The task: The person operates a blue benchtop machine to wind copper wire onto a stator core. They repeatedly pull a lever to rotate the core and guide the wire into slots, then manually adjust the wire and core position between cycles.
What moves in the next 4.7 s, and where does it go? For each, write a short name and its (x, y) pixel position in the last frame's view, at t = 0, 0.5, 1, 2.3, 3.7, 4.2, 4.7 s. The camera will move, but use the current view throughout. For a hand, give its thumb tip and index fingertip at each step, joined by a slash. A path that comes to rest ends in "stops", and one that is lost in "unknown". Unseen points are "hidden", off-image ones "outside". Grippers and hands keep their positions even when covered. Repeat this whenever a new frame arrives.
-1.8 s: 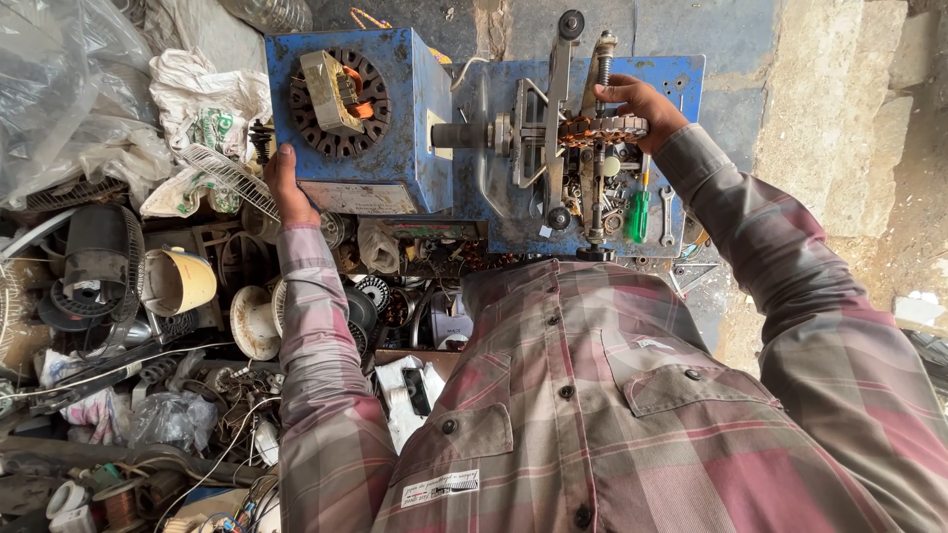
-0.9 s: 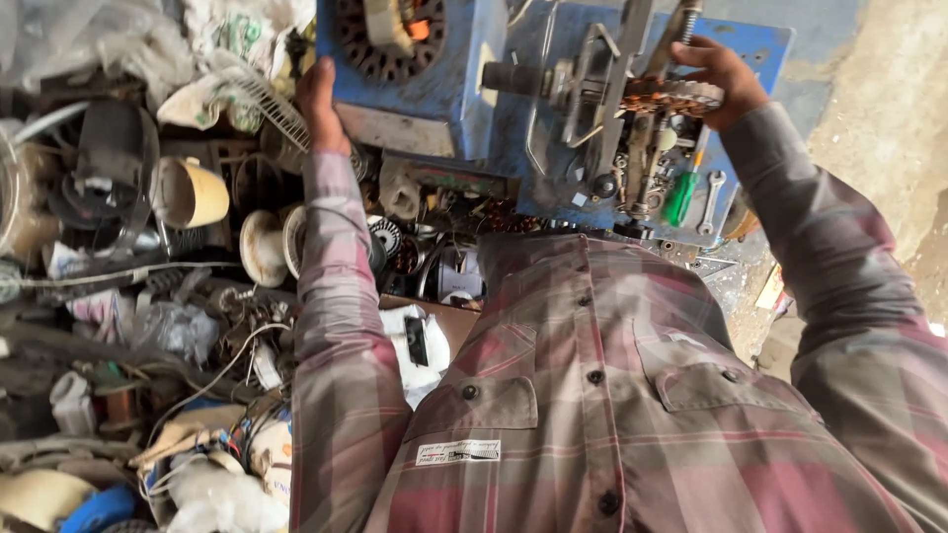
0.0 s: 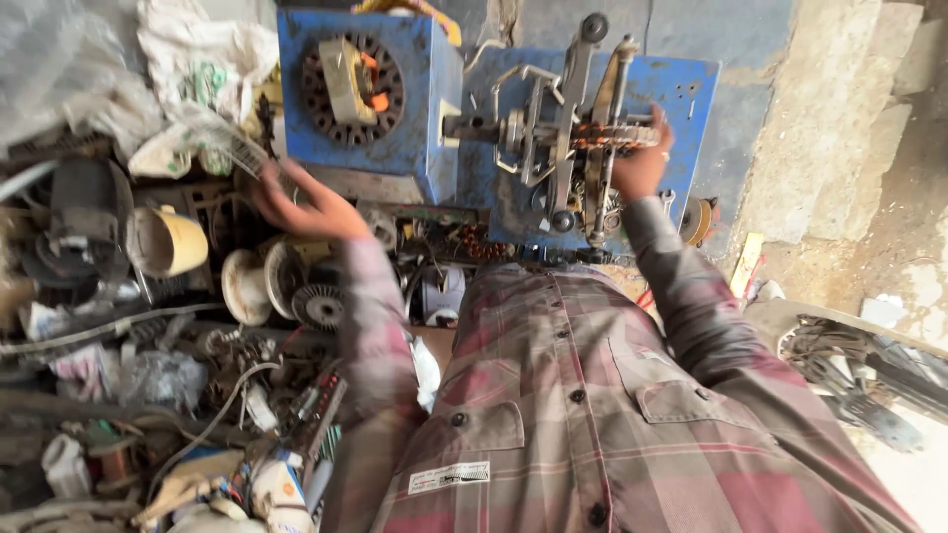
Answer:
round stator core with copper windings: (615, 136) (640, 148) (628, 164) (608, 190) (613, 148) (589, 151) (591, 154)
left hand: (294, 162)/(273, 158) (610, 79)/(616, 65) (577, 182)/(592, 146) (605, 140)/(592, 139) unknown
right hand: (612, 132)/(641, 102) (649, 163)/(685, 132) (658, 169)/(656, 153) (612, 220)/(619, 208) (609, 147)/(629, 138) (609, 152)/(598, 139) (597, 158)/(590, 145)

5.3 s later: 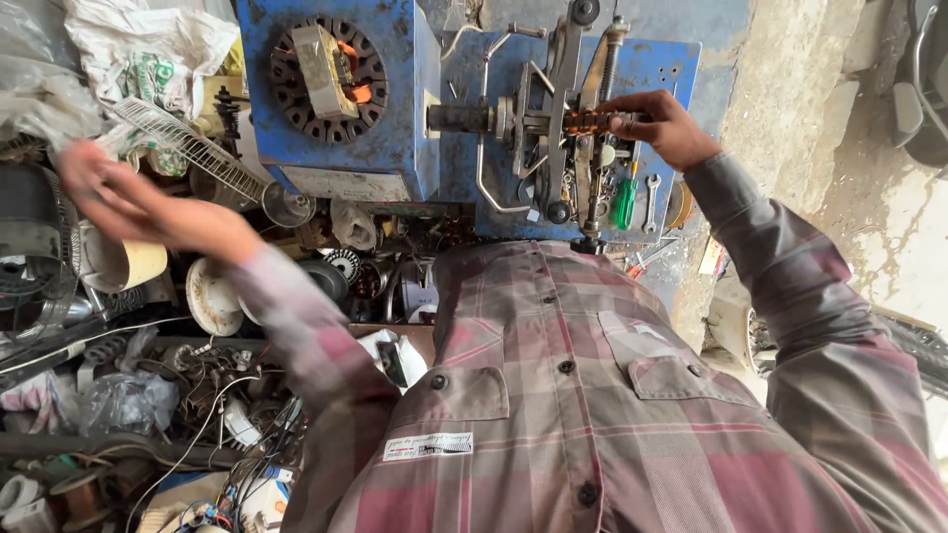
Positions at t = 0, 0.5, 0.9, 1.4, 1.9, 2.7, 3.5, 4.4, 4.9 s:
round stator core with copper windings: (604, 123) (605, 117) (598, 114) (589, 112) (583, 110) (584, 110) (586, 116) (594, 191) (588, 187)
left hand: (143, 163)/(101, 141) (202, 117)/(222, 106) (222, 184)/(203, 196) (456, 236)/(450, 233) (447, 198)/(443, 191) (238, 112)/(232, 101) (246, 113)/(253, 133) (227, 218)/(227, 191) (221, 218)/(217, 195)
right hand: (608, 126)/(597, 112) (632, 48)/(613, 76) (607, 58)/(594, 65) (589, 64)/(588, 67) (586, 60)/(585, 64) (585, 61)/(582, 67) (588, 66)/(583, 73) (596, 139)/(606, 119) (593, 133)/(599, 114)

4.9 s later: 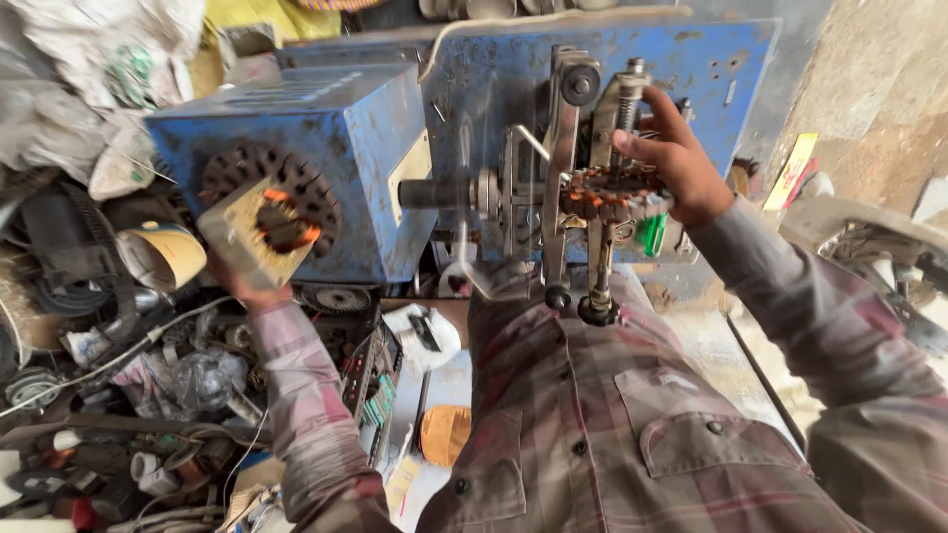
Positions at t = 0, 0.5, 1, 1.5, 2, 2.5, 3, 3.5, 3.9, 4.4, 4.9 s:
round stator core with copper windings: (616, 194) (606, 113) (607, 85) (612, 75) (613, 72) (614, 78) stops
left hand: (233, 250)/(227, 216) (238, 158)/(232, 138) (228, 139)/(236, 133) (225, 129)/(233, 118) (231, 126)/(243, 116) (235, 127)/(244, 118) (230, 131)/(246, 140) (233, 135)/(249, 143) (235, 136)/(251, 147) stops
right hand: (622, 135)/(636, 90) (606, 56)/(614, 22) (609, 29)/(617, 0) (613, 20)/outside (617, 17)/outside (616, 24)/outside (617, 23)/outside (620, 24)/outside stops

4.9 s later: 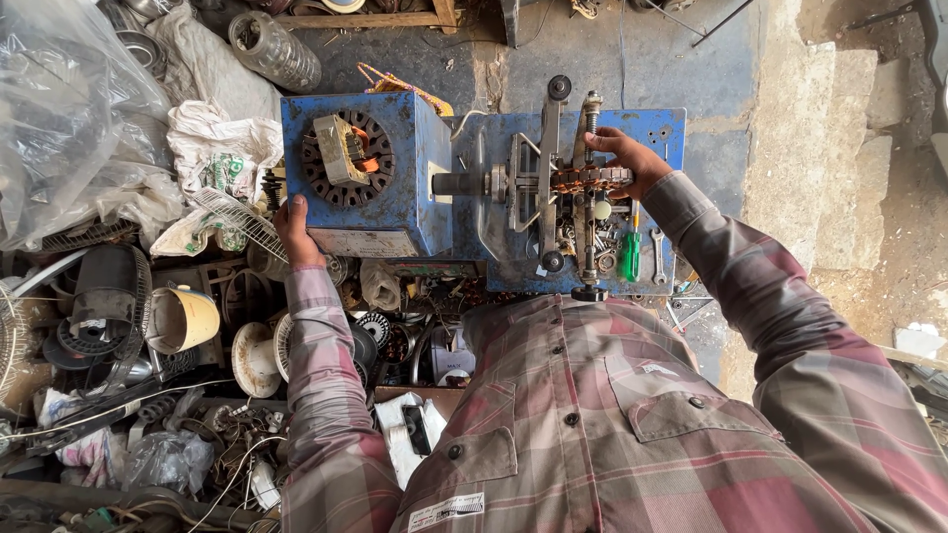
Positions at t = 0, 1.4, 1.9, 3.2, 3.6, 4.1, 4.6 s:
round stator core with copper windings: (591, 179) (592, 178) (592, 179) (596, 202) (602, 233) (603, 243) (595, 226)
left hand: (299, 196)/(305, 215) (300, 195)/(306, 213) (300, 195)/(306, 214) (294, 224)/(290, 218) (274, 263)/(279, 239) (245, 294)/(284, 261) (275, 259)/(277, 239)
right hand: (588, 132)/(596, 132) (589, 131)/(598, 130) (589, 132)/(597, 131) (590, 153)/(592, 148) (598, 183)/(602, 167) (599, 194)/(603, 176) (591, 175)/(596, 163)

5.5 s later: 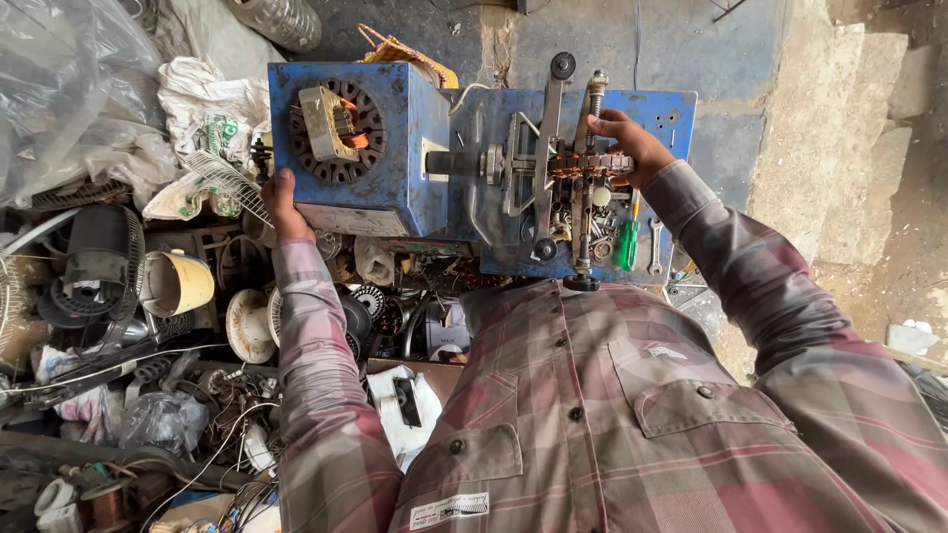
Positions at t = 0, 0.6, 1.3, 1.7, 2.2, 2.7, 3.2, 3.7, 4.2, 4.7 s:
round stator core with copper windings: (591, 166) (592, 160) (591, 157) (591, 157) (592, 155) (592, 157) (598, 159) (615, 161) (636, 166) (629, 169)
left hand: (284, 168)/(278, 164) (284, 160)/(285, 169) (285, 158)/(289, 179) (286, 158)/(292, 174) (287, 159)/(289, 184) (287, 160)/(293, 175) (421, 220)/(409, 209) (573, 189)/(571, 137) (611, 138)/(603, 139) (611, 159)/(602, 157)
right hand: (591, 117)/(598, 113) (591, 111)/(597, 108) (591, 110)/(598, 108) (591, 108)/(599, 107) (592, 108)/(599, 105) (592, 108)/(600, 107) (584, 188)/(608, 152) (588, 181)/(616, 147) (623, 174)/(657, 148) (647, 145)/(630, 154)

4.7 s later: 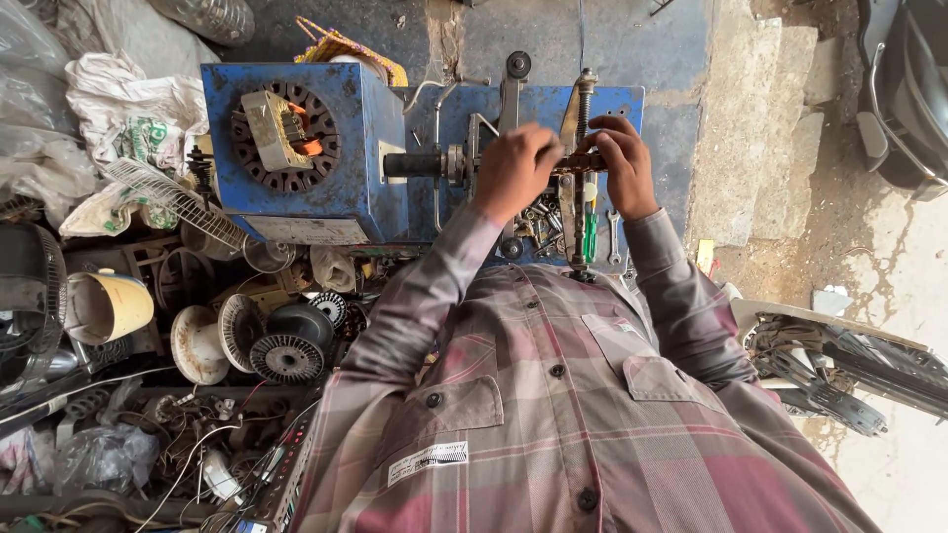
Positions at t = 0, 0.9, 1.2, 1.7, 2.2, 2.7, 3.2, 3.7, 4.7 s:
round stator core with copper windings: (584, 161) (584, 155) (579, 152) (579, 147) (566, 146) (561, 154) (561, 166) (561, 159) (553, 149)
left hand: (566, 152)/(557, 150) (550, 101)/(542, 103) (570, 91)/(554, 93) (550, 66)/(538, 85) (551, 71)/(542, 81) (569, 81)/(562, 79) (128, 201)/(125, 176) (183, 210)/(175, 216) (421, 232)/(432, 231)
right hand: (599, 138)/(584, 147) (550, 204)/(557, 193) (633, 145)/(620, 141) (584, 149)/(592, 138) (585, 132)/(589, 125) (566, 158)/(558, 148) (571, 170)/(558, 157) (581, 120)/(564, 127) (574, 85)/(556, 120)

